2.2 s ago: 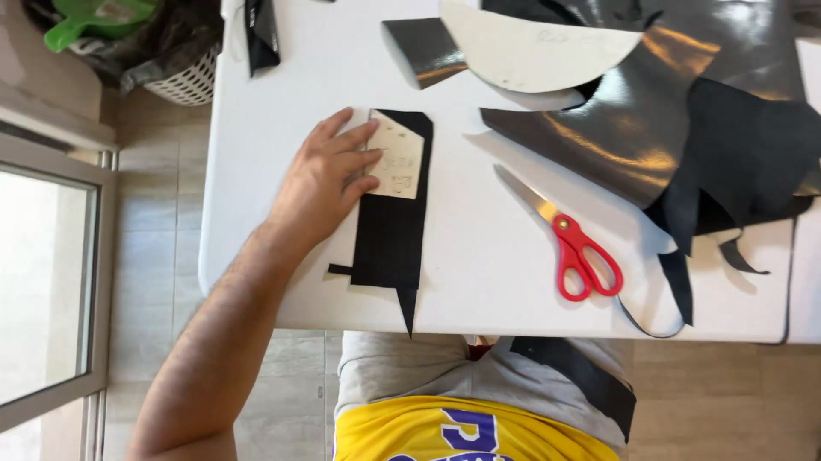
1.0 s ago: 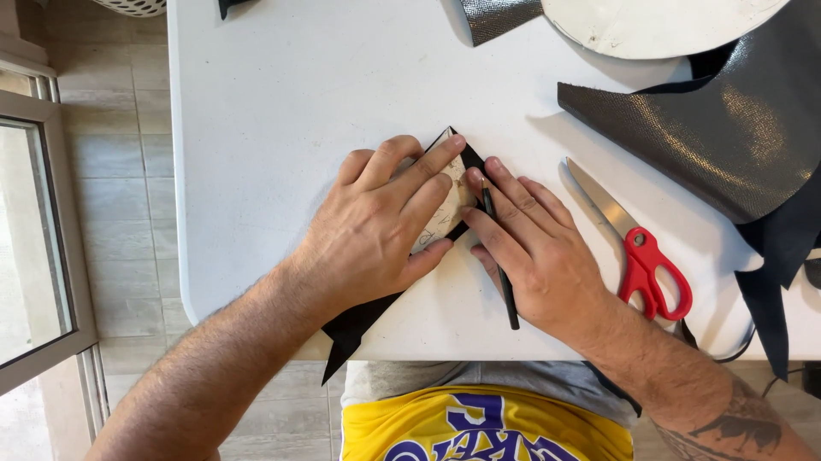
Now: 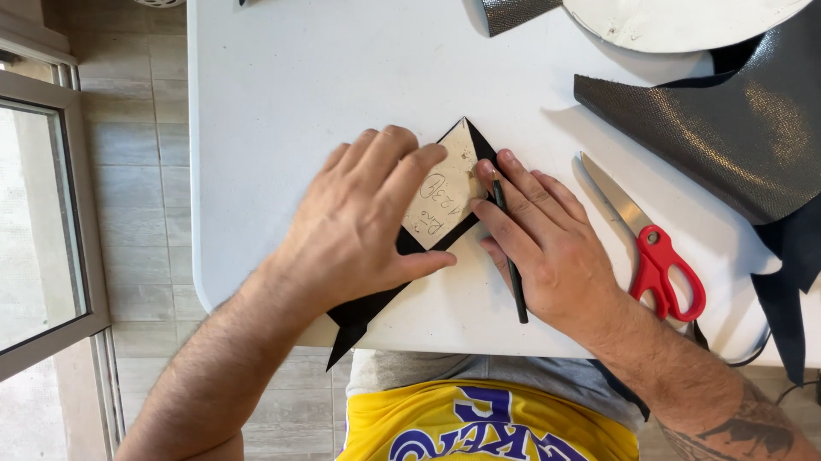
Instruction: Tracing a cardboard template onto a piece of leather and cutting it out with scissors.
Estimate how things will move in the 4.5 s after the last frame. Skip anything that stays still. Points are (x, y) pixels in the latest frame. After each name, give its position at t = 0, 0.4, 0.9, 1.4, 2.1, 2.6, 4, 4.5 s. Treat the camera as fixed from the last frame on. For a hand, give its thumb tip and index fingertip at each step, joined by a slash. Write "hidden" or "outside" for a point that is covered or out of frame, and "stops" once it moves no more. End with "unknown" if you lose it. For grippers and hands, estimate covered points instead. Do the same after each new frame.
cardboard template: (444, 190) (446, 188) (448, 184) (448, 182) (458, 175) (452, 171) (441, 173) (444, 167)
black leather piece: (408, 246) (412, 248) (414, 244) (415, 243) (421, 260) (423, 264) (407, 280) (411, 280)
black pen: (509, 250) (510, 249) (512, 247) (513, 245) (560, 256) (530, 261) (493, 208) (489, 188)
left hand: (447, 252)/(436, 148) (436, 234)/(444, 147) (437, 229)/(439, 154) (443, 227)/(446, 159) (450, 222)/(442, 169) (450, 215)/(472, 179) (451, 208)/(453, 178) (450, 207)/(454, 174)
right hand: (482, 232)/(476, 202) (480, 236)/(475, 202) (481, 234)/(477, 200) (481, 234)/(478, 198) (526, 233)/(527, 218) (518, 235)/(512, 227) (480, 178)/(472, 166) (474, 162)/(467, 152)

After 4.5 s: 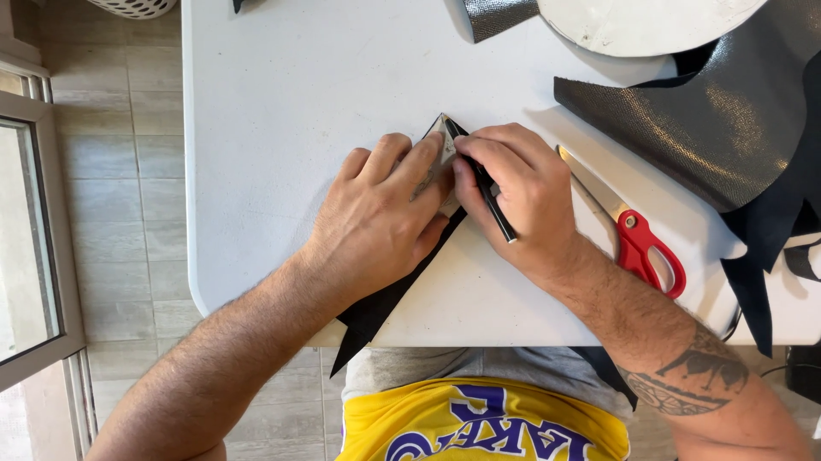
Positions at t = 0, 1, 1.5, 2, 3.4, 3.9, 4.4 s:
black leather piece: (408, 274) (411, 257) (411, 259) (412, 261) (393, 246) stops
black pen: (481, 182) (551, 187) (533, 200) (533, 177) (447, 233) (424, 262) (411, 265)
left hand: (443, 202)/(447, 170) (431, 208)/(456, 168) (432, 210)/(456, 168) (433, 212)/(454, 170) (397, 184)/(429, 189) (409, 177)/(416, 178) (408, 178)/(415, 178)
right hand: (466, 158)/(459, 149) (512, 180)/(510, 175) (499, 192)/(499, 192) (488, 194)/(483, 196) (418, 229)/(416, 217) (407, 235)/(402, 230) (400, 235)/(397, 231)

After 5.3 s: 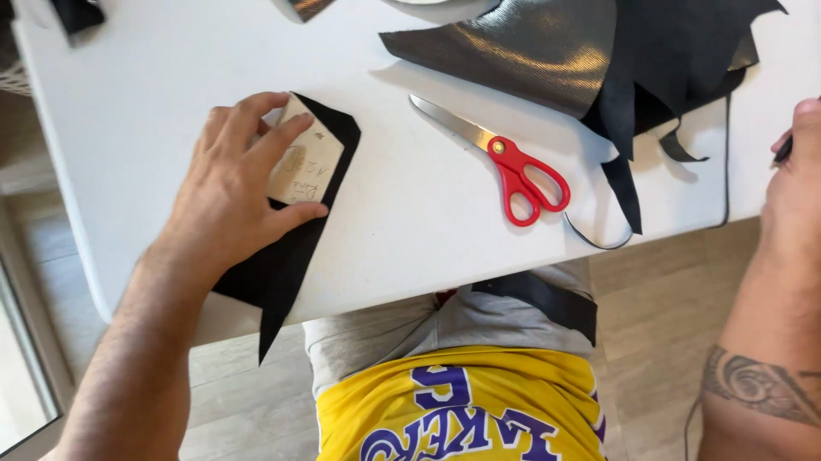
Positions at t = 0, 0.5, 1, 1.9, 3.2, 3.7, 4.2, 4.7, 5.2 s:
cardboard template: (303, 160) (309, 148) (307, 144) (359, 7) hidden hidden hidden hidden hidden
black leather piece: (290, 237) (302, 231) (301, 216) (278, 210) (365, 238) (397, 266) (407, 272) (399, 267) (402, 266)
black pen: (784, 150) (802, 145) (802, 145) hidden hidden hidden hidden hidden hidden
red-handled scissors: (499, 149) (499, 149) (503, 150) (678, 263) (486, 360) (457, 329) (454, 321) (458, 324) (455, 317)
left hand: (320, 215)/(308, 123) (317, 192)/(291, 110) (302, 192)/(281, 89) (315, 138)/(341, 76) (330, 286)/(284, 230) (363, 308)/(354, 282) (376, 329)/(365, 318) (388, 294)/(390, 247) (392, 296)/(388, 239)
right hand: (808, 117)/(778, 160) (634, 218)/(642, 204) (524, 201)/(529, 160) (626, 340)/(614, 266) (506, 420)/(477, 362) (464, 375)/(456, 361) (463, 365)/(450, 343) (465, 364)/(452, 345) (463, 355)/(453, 337)

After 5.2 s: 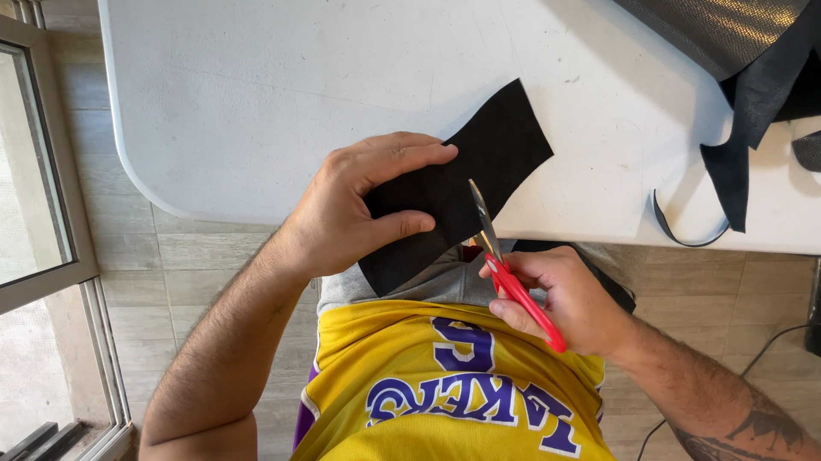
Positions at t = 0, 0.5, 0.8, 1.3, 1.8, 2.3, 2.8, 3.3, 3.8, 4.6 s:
black leather piece: (455, 190) (454, 189) (453, 189) (454, 187) (445, 171) (446, 173) (460, 161) (445, 203) (447, 227) (439, 235)
red-handled scissors: (494, 264) (493, 262) (493, 263) (493, 266) (484, 255) (483, 259) (486, 259) (484, 270) (484, 269) (480, 275)
left hand: (435, 219)/(452, 151) (436, 220)/(455, 154) (438, 222)/(455, 154) (435, 222)/(454, 155) (645, 177)/(659, 6) (592, 293)/(582, 248) (452, 176)/(430, 167) (441, 189)/(419, 200) (449, 210)/(418, 218) (444, 210)/(434, 215)
right hand: (488, 305)/(480, 285) (488, 302)/(480, 281) (490, 300)/(487, 285) (484, 302)/(491, 297) (474, 306)/(480, 304) (478, 298)/(490, 301) (475, 299)/(474, 286) (472, 312)/(470, 295) (470, 308)/(466, 288) (469, 309)/(470, 297)

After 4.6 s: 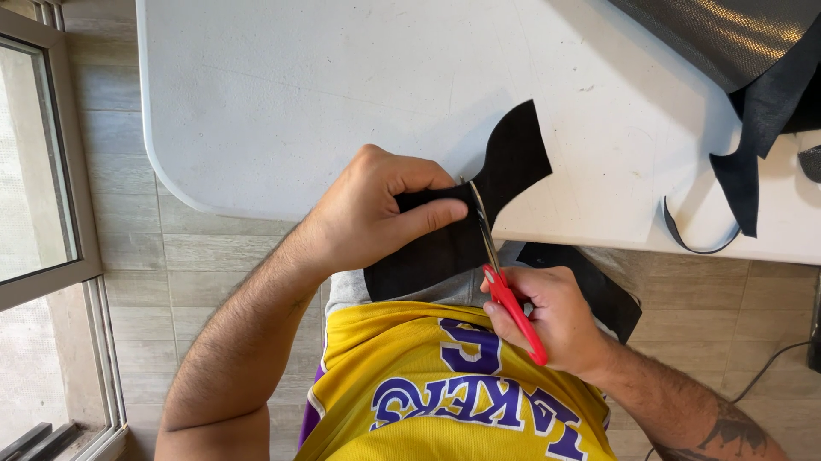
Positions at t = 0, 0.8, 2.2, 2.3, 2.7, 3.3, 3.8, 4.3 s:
black leather piece: (455, 233) (438, 246) (511, 92) (497, 68) (451, 45) (500, 181) (532, 160) (487, 158)
red-handled scissors: (493, 275) (500, 263) (566, 167) (560, 152) (564, 250) (527, 279) (520, 272) (518, 275)
left hand: (463, 208)/(451, 214) (469, 200)/(452, 213) (530, 173)/(463, 84) (511, 120)/(438, 58) (447, 110)/(415, 63) (483, 220)/(449, 148) (500, 204)/(504, 134) (504, 208)/(473, 131)
right hand: (481, 308)/(481, 297) (480, 291)/(500, 297) (515, 188)/(516, 217) (512, 189)/(503, 190) (538, 293)/(523, 271) (509, 322)/(505, 300) (503, 318)/(499, 300) (503, 318)/(496, 297)

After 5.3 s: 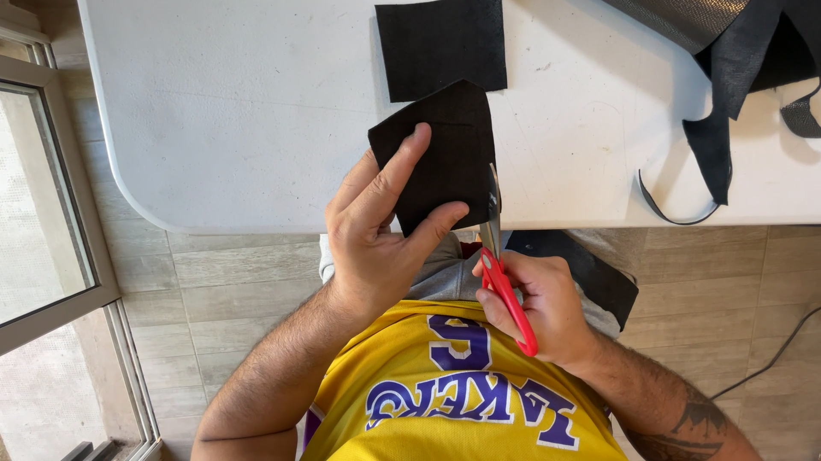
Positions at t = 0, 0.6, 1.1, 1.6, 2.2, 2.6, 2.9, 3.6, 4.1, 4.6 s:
black leather piece: (437, 159) (441, 156) (445, 164) (446, 166) (453, 180) (453, 185) (458, 196) (447, 217) (453, 204) (439, 238)
red-handled scissors: (489, 261) (484, 263) (485, 250) (485, 256) (497, 254) (496, 253) (504, 245) (486, 250) (493, 255) (492, 261)
left hand: (467, 201)/(418, 131) (467, 187)/(417, 116) (472, 195)/(421, 123) (474, 199)/(425, 123) (483, 210)/(442, 138) (479, 216)/(438, 142) (486, 227)/(451, 153) (428, 171)/(410, 102) (429, 162)/(430, 182) (449, 183)/(444, 197)
right hand: (474, 296)/(473, 279) (467, 300)/(466, 284) (469, 287)/(467, 274) (468, 288)/(466, 275) (474, 277)/(474, 268) (466, 277)/(473, 282) (477, 276)/(489, 282) (470, 287)/(482, 292) (479, 298)/(479, 288) (485, 301)/(490, 289)

